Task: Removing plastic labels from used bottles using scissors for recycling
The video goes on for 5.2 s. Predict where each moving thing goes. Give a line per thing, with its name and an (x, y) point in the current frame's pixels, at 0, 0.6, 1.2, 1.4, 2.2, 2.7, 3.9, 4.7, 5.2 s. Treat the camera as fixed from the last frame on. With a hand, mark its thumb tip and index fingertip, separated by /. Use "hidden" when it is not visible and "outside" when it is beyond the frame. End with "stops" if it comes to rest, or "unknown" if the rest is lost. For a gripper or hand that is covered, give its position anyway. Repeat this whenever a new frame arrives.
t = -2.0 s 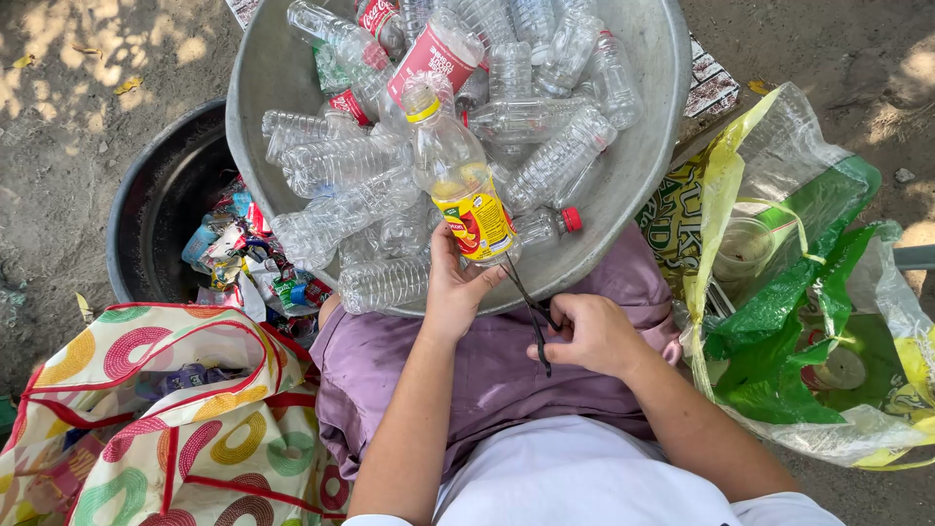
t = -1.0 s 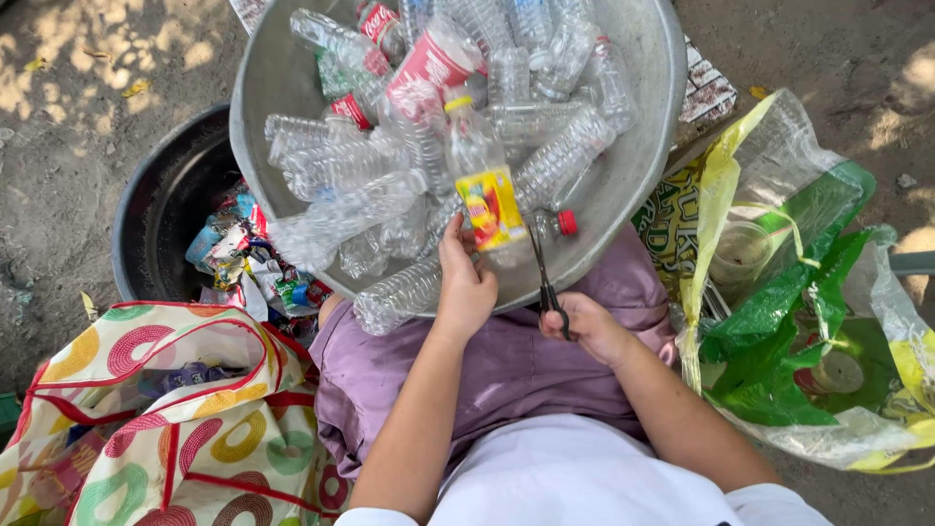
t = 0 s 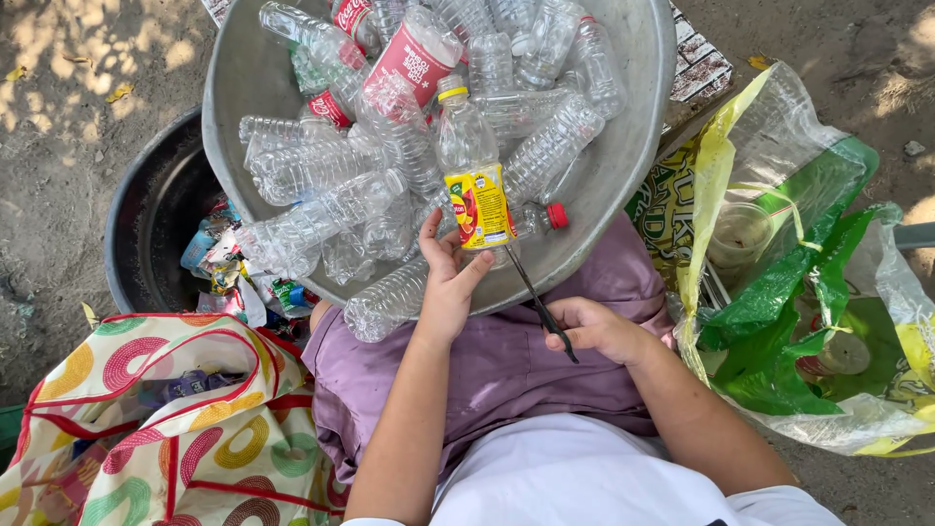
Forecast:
clear bottle with yellow Lipton label: (472, 172) (461, 178) (490, 185) (486, 185) (487, 180) (486, 184) (474, 186) (472, 192) (495, 198)
black scissors: (538, 302) (537, 306) (554, 296) (571, 275) (501, 246) (491, 260) (504, 227) (488, 240) (496, 215)
left hand: (491, 254)/(436, 211) (495, 256)/(444, 209) (495, 266)/(451, 211) (486, 267)/(448, 210) (489, 259)/(464, 223) (486, 268)/(484, 243) (486, 260)/(482, 246) (477, 255)/(476, 265) (497, 275)/(486, 247)
right hand: (547, 347)/(550, 341) (543, 350)/(546, 341) (550, 336)/(560, 326) (575, 318)/(587, 305) (525, 281)/(536, 243) (519, 285)/(532, 244) (521, 267)/(538, 226) (518, 267)/(530, 229) (519, 258)/(537, 222)

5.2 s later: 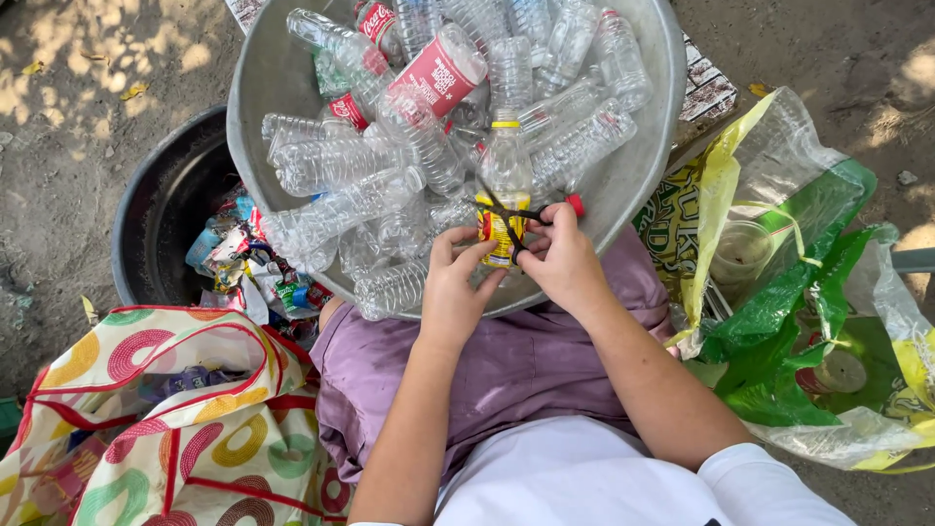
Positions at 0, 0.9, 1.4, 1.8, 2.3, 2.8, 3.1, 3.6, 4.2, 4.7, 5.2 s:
clear bottle with yellow Lipton label: (504, 196) (487, 203) (478, 215) (452, 209) (444, 204) (445, 199) stops
black scissors: (504, 213) (509, 196) (532, 221) (547, 284) (518, 338) (521, 336) (525, 336) (526, 332) (533, 338) (531, 336) (538, 339)
left hand: (503, 271)/(493, 243) (504, 263)/(493, 255) (499, 256)/(493, 233) (452, 243)/(463, 221) (449, 246)/(460, 219) (458, 250)/(450, 216) (462, 254)/(443, 216) (461, 254)/(436, 214) (456, 254)/(434, 214) (457, 253)/(427, 208) (460, 256)/(427, 208)
right hand: (525, 256)/(544, 222) (507, 250)/(538, 215) (502, 250)/(522, 225) (530, 361)/(523, 333) (532, 402)/(530, 385) (535, 395)/(535, 378) (540, 395)/(539, 379) (532, 388)/(535, 367) (541, 388)/(547, 365) (541, 385)/(544, 361) (546, 390)/(552, 363)

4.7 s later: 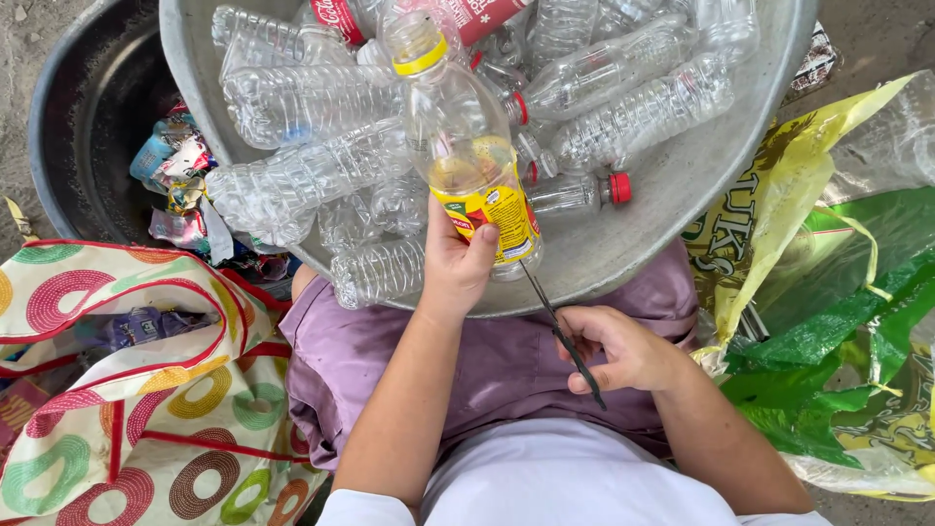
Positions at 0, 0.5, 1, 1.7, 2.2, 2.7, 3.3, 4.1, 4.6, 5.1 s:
clear bottle with yellow Lipton label: (469, 158) (472, 159) (466, 158) (464, 152) (458, 158) (461, 155) (468, 162) (473, 164) (468, 162) (487, 175)
left hand: (487, 228)/(456, 171) (491, 232)/(457, 170) (485, 230)/(452, 169) (479, 229)/(463, 181) (470, 229)/(459, 185) (475, 229)/(460, 182) (483, 235)/(453, 174) (488, 237)/(459, 178) (482, 234)/(455, 177) (497, 252)/(472, 192)

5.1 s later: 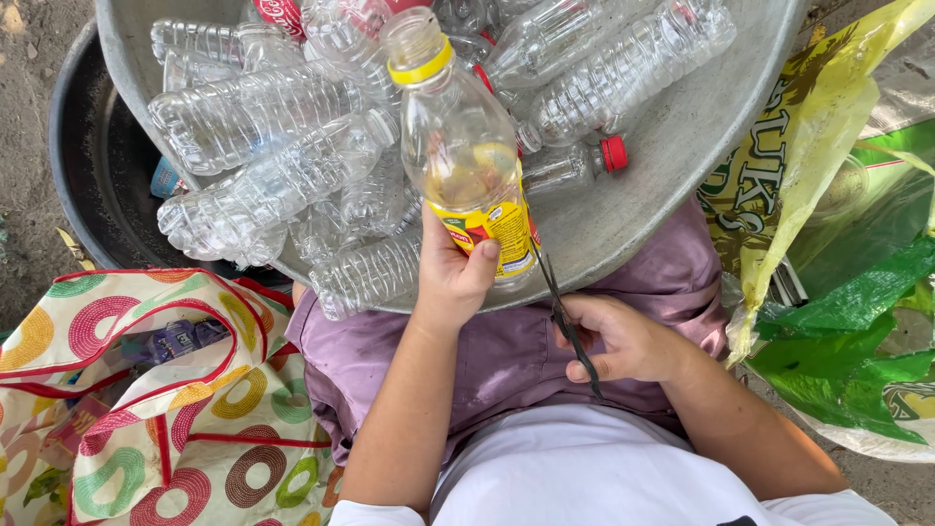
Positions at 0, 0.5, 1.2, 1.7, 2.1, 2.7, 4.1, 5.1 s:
clear bottle with yellow Lipton label: (466, 164) (444, 158) (449, 166) (466, 163) (517, 170) (519, 176) (469, 125) (444, 137)
black scissors: (561, 317) (563, 326) (558, 327) (595, 297) (667, 198) (568, 177) (567, 140) (533, 270)
left hand: (485, 243)/(453, 183) (469, 234)/(438, 177) (466, 238)/(444, 186) (471, 230)/(457, 171) (498, 226)/(502, 173) (515, 218)/(497, 157) (494, 206)/(433, 114) (418, 180)/(405, 125)
right hand: (566, 381)/(565, 349) (572, 393)/(569, 357) (565, 400)/(563, 358) (591, 374)/(585, 330) (612, 261)/(623, 213) (554, 175)/(598, 154) (519, 204)/(567, 124) (547, 351)/(550, 319)

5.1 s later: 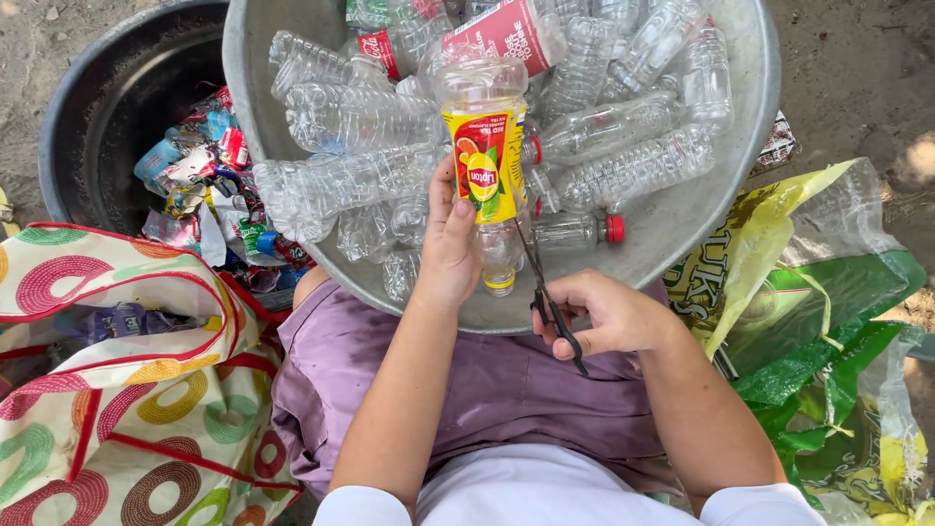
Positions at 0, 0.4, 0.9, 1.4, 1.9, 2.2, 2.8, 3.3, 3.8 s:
left hand: (461, 199)/(454, 154) (462, 204)/(453, 158) (471, 210)/(456, 160) (477, 214)/(455, 159) (489, 225)/(450, 158) (494, 227)/(445, 159) (497, 235)/(445, 165) (478, 229)/(439, 165) (480, 233)/(441, 165)
right hand: (551, 365)/(549, 342) (551, 364)/(549, 335) (548, 362)/(553, 326) (538, 355)/(561, 313) (541, 354)/(563, 320) (549, 351)/(565, 320) (528, 335)/(558, 299) (558, 353)/(554, 325) (556, 359)/(552, 330)

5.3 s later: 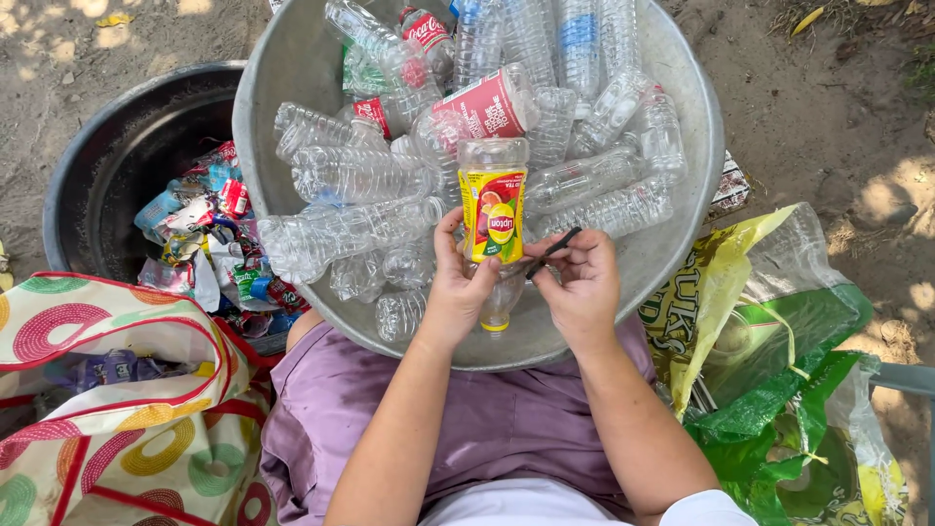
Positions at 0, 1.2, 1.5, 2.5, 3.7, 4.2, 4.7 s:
clear bottle with yellow Lipton label: (494, 228) (487, 232) (483, 231) (486, 236) (523, 269) (501, 235) (526, 235)
black scissors: (535, 262) (584, 284) (540, 337) (532, 347) (582, 285) (580, 262) (551, 265)
left hand: (496, 258)/(461, 210) (473, 258)/(456, 216) (472, 265)/(456, 216) (473, 280)/(456, 218) (515, 342)/(477, 248) (486, 277)/(474, 221) (523, 277)/(524, 274)
right hand: (530, 265)/(565, 244) (564, 354)/(540, 312) (552, 410)/(534, 391) (544, 416)/(540, 388) (548, 327)/(555, 314) (528, 296)/(554, 258) (509, 293)/(562, 256)

